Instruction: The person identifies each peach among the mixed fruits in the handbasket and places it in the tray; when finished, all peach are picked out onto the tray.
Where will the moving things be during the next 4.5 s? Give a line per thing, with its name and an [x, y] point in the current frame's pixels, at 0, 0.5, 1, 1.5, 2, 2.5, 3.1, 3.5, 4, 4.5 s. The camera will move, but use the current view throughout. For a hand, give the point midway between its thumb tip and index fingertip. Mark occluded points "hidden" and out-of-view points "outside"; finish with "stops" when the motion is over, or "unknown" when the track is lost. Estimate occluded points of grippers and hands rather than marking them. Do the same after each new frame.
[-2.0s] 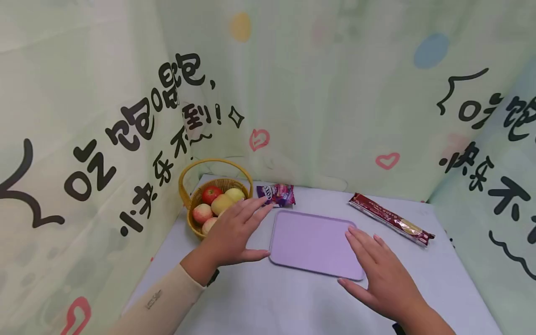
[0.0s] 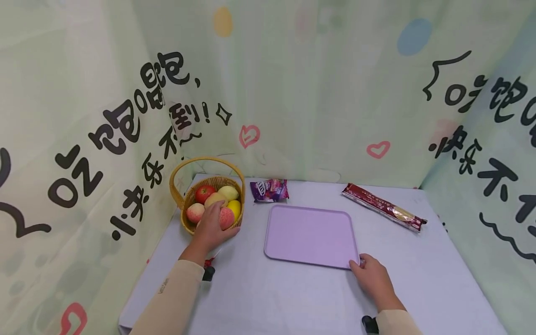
red-pink peach: [224, 218] [224, 217] [226, 217] [224, 216] [223, 217] [225, 214] [233, 213] [245, 213] [261, 216] [272, 216]
left hand: [240, 213] [241, 215] [240, 213] [239, 212] [237, 212] [239, 211] [247, 209] [259, 209] [276, 212] [286, 212]

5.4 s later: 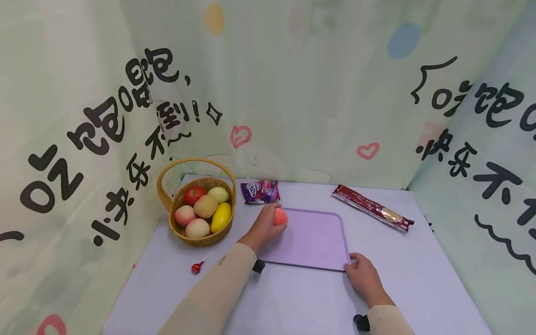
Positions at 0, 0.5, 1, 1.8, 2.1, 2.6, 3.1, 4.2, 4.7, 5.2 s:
left hand: [291, 213] [291, 212] [290, 211] [288, 211] [286, 212] [284, 215] [283, 219] [251, 198] [235, 195] [228, 196]

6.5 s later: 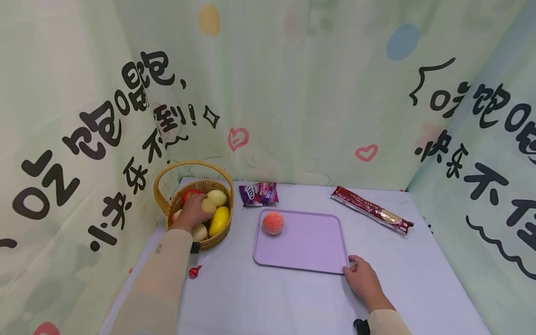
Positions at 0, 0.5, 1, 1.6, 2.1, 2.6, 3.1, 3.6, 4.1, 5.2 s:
yellow peach with red blush: [206, 207] [207, 207] [205, 207] [204, 205] [206, 205] [221, 208] [244, 207] [271, 210] [287, 214] [309, 223]
left hand: [219, 204] [219, 205] [217, 204] [216, 201] [219, 201] [233, 205] [257, 204] [283, 207] [298, 211] [321, 219]

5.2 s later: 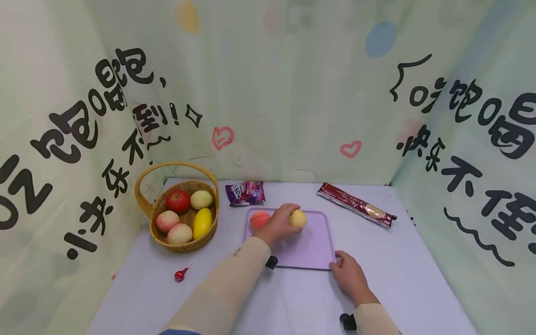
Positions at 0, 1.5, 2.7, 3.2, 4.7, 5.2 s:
yellow peach with red blush: [296, 220] [314, 230] stops
left hand: [308, 216] [313, 217] [262, 205] [233, 204] [199, 227] [202, 228]

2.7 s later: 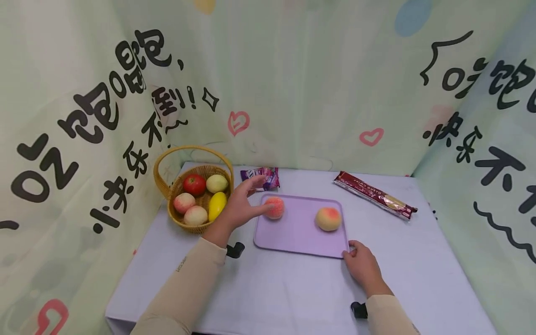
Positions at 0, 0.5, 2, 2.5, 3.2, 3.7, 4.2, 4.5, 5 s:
pale cream peach: [195, 217] [195, 217] [201, 213] [202, 213] [199, 209] [193, 205] [191, 203] [197, 201] [214, 203]
left hand: [276, 191] [247, 189] [215, 210] [217, 211] [213, 206] [206, 200] [204, 198] [211, 196] [230, 199]

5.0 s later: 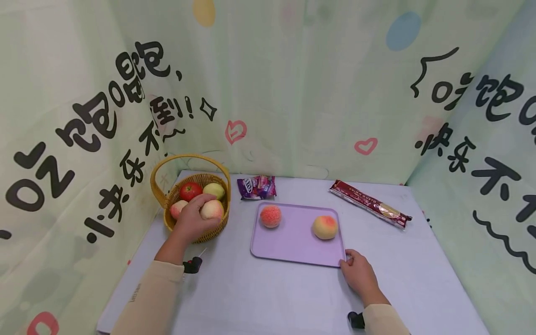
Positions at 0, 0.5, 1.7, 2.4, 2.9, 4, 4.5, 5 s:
pale cream peach: [212, 211] [229, 220] [260, 235] [264, 240] [266, 240] [279, 246] stops
left hand: [227, 207] [244, 215] [274, 229] [277, 236] [279, 237] [268, 221] [247, 203] [220, 188]

